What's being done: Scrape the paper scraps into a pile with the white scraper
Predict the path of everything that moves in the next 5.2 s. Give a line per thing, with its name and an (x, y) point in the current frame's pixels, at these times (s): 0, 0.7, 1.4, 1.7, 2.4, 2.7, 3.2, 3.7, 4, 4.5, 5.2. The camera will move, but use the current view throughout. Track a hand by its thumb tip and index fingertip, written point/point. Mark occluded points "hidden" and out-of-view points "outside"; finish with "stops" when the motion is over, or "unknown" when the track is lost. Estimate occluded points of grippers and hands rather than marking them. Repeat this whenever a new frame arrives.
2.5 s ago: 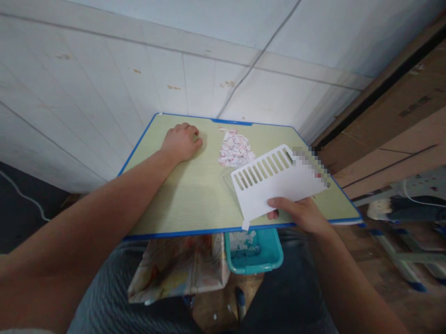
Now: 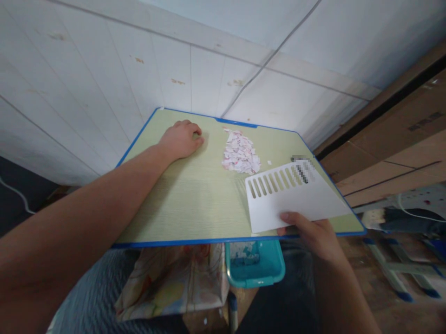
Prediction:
white slotted plastic scraper: (293, 196) (293, 197) (296, 173) (274, 162) (274, 162) (273, 167) (275, 175) (268, 179) (269, 178) (259, 180) (266, 188)
right hand: (277, 211)/(285, 229) (278, 214)/(287, 233) (268, 185)/(272, 202) (251, 174)/(251, 189) (253, 175)/(252, 190) (250, 181)/(250, 198) (255, 190)/(254, 208) (246, 194)/(250, 216) (245, 195)/(248, 217) (237, 197)/(244, 221) (244, 205)/(246, 222)

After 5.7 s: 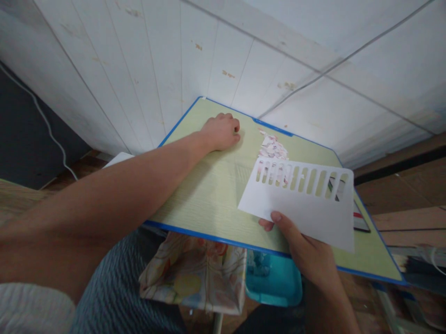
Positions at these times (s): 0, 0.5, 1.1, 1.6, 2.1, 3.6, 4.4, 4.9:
white slotted plastic scraper: (301, 199) (293, 206) (287, 214) (310, 195) (313, 190) (336, 185) (326, 192) (330, 191)
left hand: (236, 136)/(237, 133) (236, 136)/(236, 133) (236, 136)/(236, 133) (234, 134)/(234, 132) (216, 152)/(212, 146) (233, 137)/(232, 133) stops
right hand: (272, 212)/(269, 230) (266, 223)/(262, 233) (262, 237)/(261, 237) (284, 201)/(279, 211) (293, 192)/(289, 197) (310, 186)/(305, 197) (300, 199)/(295, 215) (301, 194)/(296, 208)

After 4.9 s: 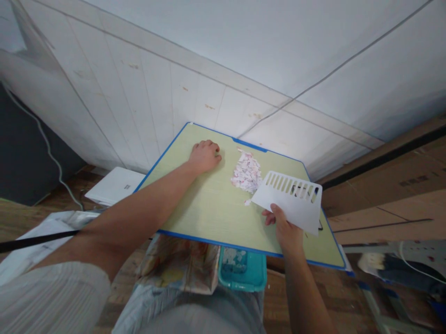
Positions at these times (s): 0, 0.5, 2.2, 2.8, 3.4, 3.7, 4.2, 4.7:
white slotted plastic scraper: (290, 199) hidden hidden (286, 219) (294, 213) (297, 194) (296, 202) (284, 207)
small white paper scrap: (247, 202) hidden hidden (247, 246) hidden hidden hidden hidden
small white paper scrap: hidden hidden hidden hidden hidden (257, 193) (253, 204) (246, 220)

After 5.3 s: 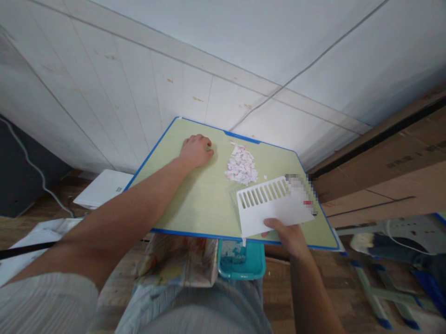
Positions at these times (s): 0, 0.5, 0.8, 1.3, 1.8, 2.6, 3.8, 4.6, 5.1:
white slotted plastic scraper: (273, 204) (274, 206) (285, 198) (287, 189) (280, 208) (293, 192) (288, 184) (286, 187) (280, 190)
right hand: (262, 219)/(267, 227) (266, 219)/(269, 226) (271, 205)/(276, 216) (269, 192)/(270, 204) (266, 220)/(272, 237) (274, 194)/(276, 200) (269, 186)/(269, 193) (268, 190)/(269, 196) (263, 193)/(263, 210)

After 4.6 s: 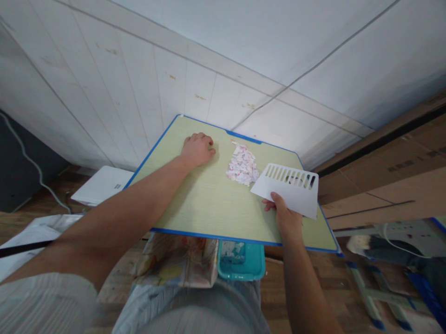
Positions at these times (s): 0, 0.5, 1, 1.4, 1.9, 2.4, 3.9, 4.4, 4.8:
white slotted plastic scraper: (287, 188) (281, 191) (288, 191) (283, 192) (283, 190) (281, 190) (275, 196) (277, 200) (276, 205)
right hand: (269, 190)/(270, 197) (264, 193)/(264, 211) (270, 194)/(269, 202) (265, 195)/(264, 210) (265, 194)/(264, 203) (264, 193)/(263, 202) (257, 201)/(257, 217) (261, 205)/(258, 220) (261, 210)/(257, 224)

